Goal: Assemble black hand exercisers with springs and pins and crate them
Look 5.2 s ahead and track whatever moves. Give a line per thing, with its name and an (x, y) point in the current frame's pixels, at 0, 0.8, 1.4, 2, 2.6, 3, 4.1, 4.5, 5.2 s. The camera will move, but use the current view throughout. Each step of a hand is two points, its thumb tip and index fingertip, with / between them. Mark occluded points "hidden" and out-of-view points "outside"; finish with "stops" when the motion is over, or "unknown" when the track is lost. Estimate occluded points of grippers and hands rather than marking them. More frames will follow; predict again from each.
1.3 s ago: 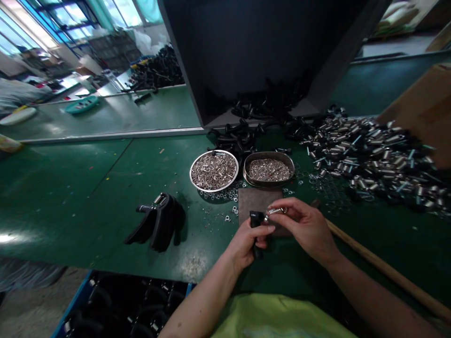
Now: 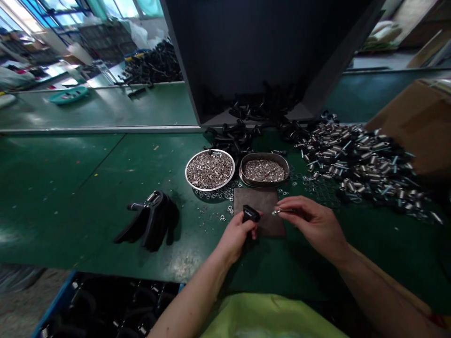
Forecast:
black plastic exerciser handle: (250, 221) (266, 235) (255, 230) (250, 229) (245, 228) (247, 225) (235, 212) (232, 215) (249, 220)
steel coil spring: (281, 211) (270, 223) (259, 204) (250, 203) (240, 202) (244, 202) (236, 195) (232, 201) (256, 208)
adjusting screw with black knob: hidden hidden hidden hidden (308, 174) (255, 213) (249, 211) (238, 221) hidden
left hand: (260, 220)/(261, 216) (285, 243)/(277, 239) (259, 208)/(266, 221) unknown
right hand: (282, 213)/(279, 210) (274, 215)/(268, 218) (286, 187)/(285, 191) (274, 204)/(272, 210) (305, 175)/(302, 172) (260, 216)/(254, 216) (250, 206)/(249, 210) (231, 186)/(234, 192) (226, 170)/(226, 172)

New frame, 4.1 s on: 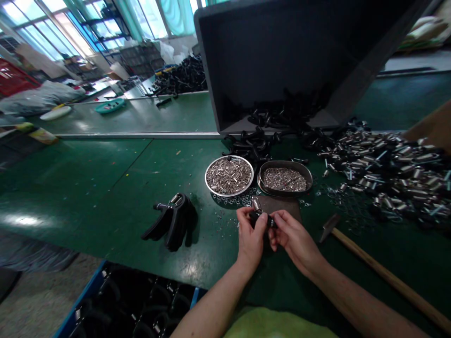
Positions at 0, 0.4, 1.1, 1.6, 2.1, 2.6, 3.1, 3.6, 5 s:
black plastic exerciser handle: (255, 221) (251, 223) (268, 230) (269, 231) (269, 231) (270, 232) (257, 230) (262, 234) (268, 232)
steel coil spring: (256, 204) (252, 209) (275, 218) (276, 218) (276, 218) (276, 218) (266, 207) (268, 210) (278, 220)
adjusting screw with black knob: (270, 221) (258, 230) hidden hidden hidden (272, 237) (255, 215) (260, 220) (274, 238)
hammer with wooden handle: (379, 269) (379, 269) (379, 269) (379, 269) (379, 269) (379, 269) (379, 269) (379, 269) (342, 254)
left hand: (265, 216)/(255, 215) (267, 230)/(251, 219) (278, 246)/(267, 223) (277, 244)/(266, 222) (281, 247)/(267, 220) (279, 247)/(274, 218) (252, 209)/(261, 214) (256, 215)/(266, 217) (274, 247)/(266, 224)
right hand: (272, 216)/(270, 220) (250, 194)/(253, 200) (246, 177)/(245, 179) (271, 220)/(265, 221) (273, 213)/(267, 210) (280, 176)/(280, 176) (281, 209)/(283, 209) (272, 221)/(276, 223) (318, 238)/(301, 223)

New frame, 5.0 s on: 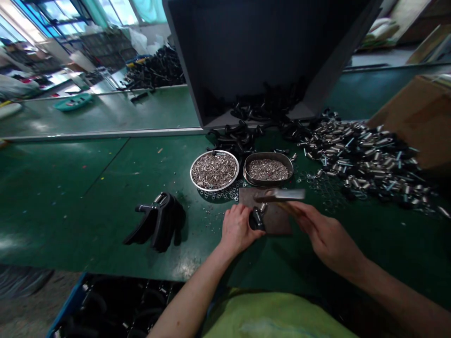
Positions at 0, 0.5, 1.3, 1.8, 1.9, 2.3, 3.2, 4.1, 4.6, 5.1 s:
black plastic exerciser handle: (255, 221) (252, 217) (281, 225) (283, 225) (283, 221) (278, 238) (272, 244) (261, 240) stops
steel coil spring: (264, 208) (260, 207) (284, 204) (280, 201) (281, 194) (276, 201) (267, 213) (254, 210) stops
adjusting screw with black knob: (261, 225) (260, 221) (289, 215) (291, 212) (298, 207) (295, 221) hidden (267, 222) stops
black hooked exerciser handle: hidden hidden hidden (231, 137) (235, 160) (252, 222) (250, 226) (240, 230) stops
hammer with wooden handle: (317, 230) (362, 249) (353, 236) stops
left hand: (262, 234)/(253, 214) (263, 226)/(249, 211) (227, 139)/(230, 136) (230, 128)/(233, 125) (244, 153)/(244, 152) (287, 228)/(269, 210) (276, 238)/(255, 201) (219, 175)/(218, 172) (216, 168)/(215, 170) (245, 211)/(243, 216)
right hand: (298, 220)/(284, 208) (323, 228)/(320, 215) (278, 210)/(274, 210) (278, 207)/(274, 207) (284, 201)/(278, 202) (281, 211)/(274, 214) (263, 215)/(263, 221) (232, 171)/(230, 175) (227, 170)/(225, 172) (250, 190)/(248, 194)

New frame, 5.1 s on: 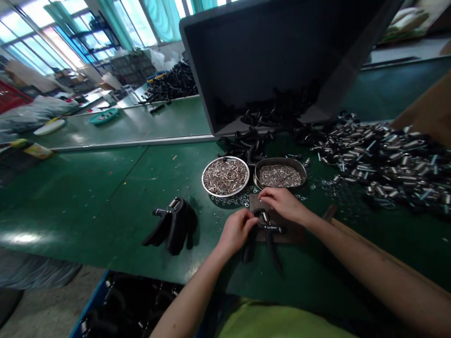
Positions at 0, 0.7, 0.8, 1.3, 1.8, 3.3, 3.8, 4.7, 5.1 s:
black plastic exerciser handle: (272, 248) (273, 249) (272, 246) (274, 247) (273, 244) (258, 228) (259, 231) stops
adjusting screw with black knob: (279, 229) (279, 229) (278, 229) (279, 228) (278, 226) (253, 210) (255, 212) (257, 215) hidden
black hooked exerciser handle: (250, 239) (256, 217) (257, 218) (256, 217) (252, 223) (280, 237) stops
hammer with wooden handle: (366, 246) (366, 246) (366, 246) (380, 257) (344, 253) hidden hidden (353, 236) (356, 239)
left hand: (256, 217)/(253, 222) (266, 227)/(263, 228) (263, 225)/(262, 226) (266, 227)/(263, 228) (261, 231)/(255, 220) (262, 208)/(264, 202) (269, 175)/(269, 174) (259, 205)/(253, 205) (262, 213)/(256, 214)
right hand: (261, 197)/(258, 200) (265, 214)/(263, 209) (284, 212)/(281, 206) (343, 232)/(341, 230) (312, 225)/(302, 220) (274, 176)/(276, 177) (283, 176)/(281, 175) (277, 205)/(276, 208) (275, 205)/(275, 208)

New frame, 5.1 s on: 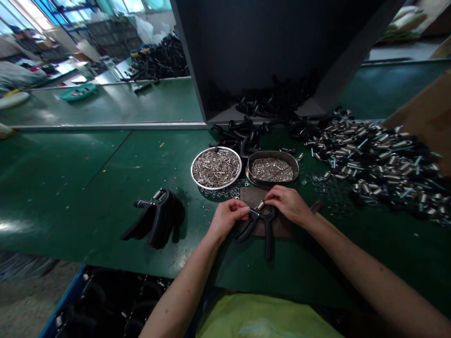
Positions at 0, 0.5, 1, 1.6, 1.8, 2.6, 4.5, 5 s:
hammer with wooden handle: (342, 236) (345, 240) (349, 244) (316, 232) (333, 229) (325, 251) hidden hidden
stack of black hand exercisers: (156, 217) (156, 217) (156, 217) (156, 217) (156, 217) (156, 217) (146, 221) (158, 238)
left hand: (253, 208)/(247, 209) (260, 214)/(256, 214) (266, 217)/(262, 217) (265, 218)/(261, 213) (265, 218)/(262, 213) (253, 227)/(250, 225) (139, 221)/(151, 216) unknown
right hand: (266, 199)/(266, 203) (265, 200)/(265, 201) (318, 227)/(319, 218) (301, 218)/(289, 203) (311, 214)/(300, 194) (304, 233)/(291, 214) (146, 213)/(149, 195) (158, 260)/(168, 206)

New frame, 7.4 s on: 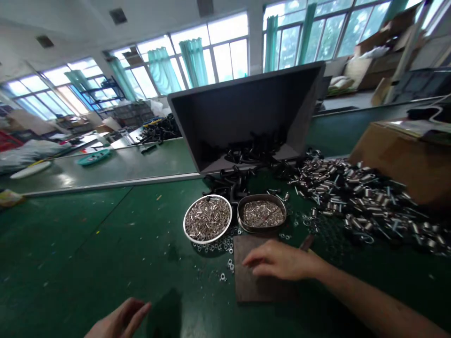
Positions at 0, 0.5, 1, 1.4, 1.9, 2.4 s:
bunch of black plastic handles: (252, 155) (252, 155) (249, 165) (260, 180) (255, 183) (255, 183)
small black plastic part: hidden hidden hidden hidden (296, 194) (294, 221)
right hand: (254, 276)/(242, 269) (259, 160)/(263, 150) (257, 163)/(257, 158) (270, 186)/(266, 185) (286, 196)/(289, 197) (288, 216)/(283, 219)

